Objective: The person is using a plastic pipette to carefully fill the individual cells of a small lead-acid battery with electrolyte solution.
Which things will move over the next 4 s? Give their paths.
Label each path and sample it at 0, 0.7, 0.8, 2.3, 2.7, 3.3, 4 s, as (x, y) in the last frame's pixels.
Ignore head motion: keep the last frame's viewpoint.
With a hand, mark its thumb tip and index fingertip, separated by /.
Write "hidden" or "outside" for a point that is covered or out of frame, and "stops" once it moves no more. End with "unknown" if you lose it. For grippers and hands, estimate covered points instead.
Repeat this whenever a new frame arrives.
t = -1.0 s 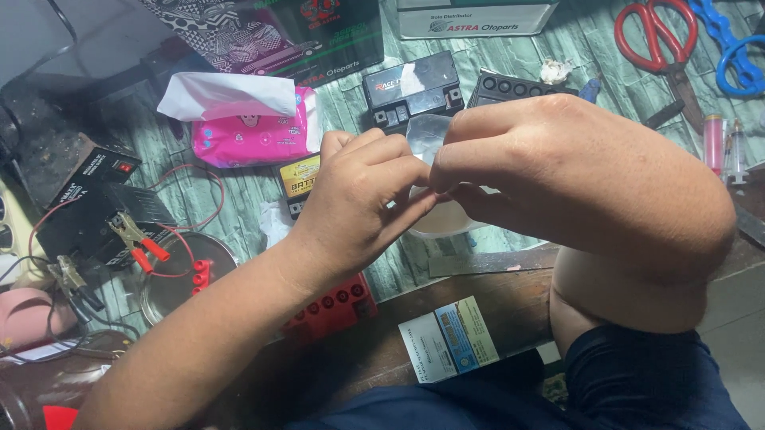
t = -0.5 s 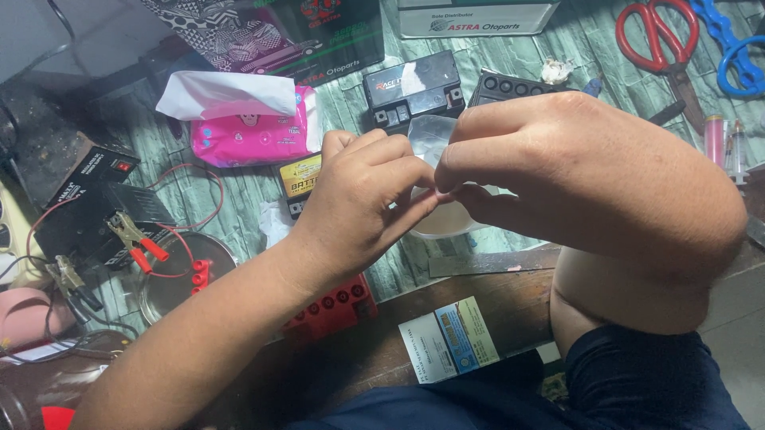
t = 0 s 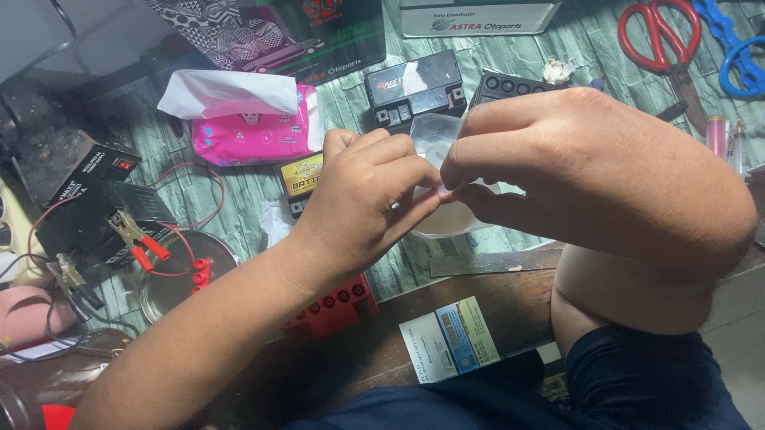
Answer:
right hand: (459, 183)/(476, 187) (464, 182)/(487, 188) (465, 183)/(485, 188) (464, 177)/(485, 179) (465, 181)/(482, 175) (476, 179)/(470, 174) (480, 179)/(460, 168)

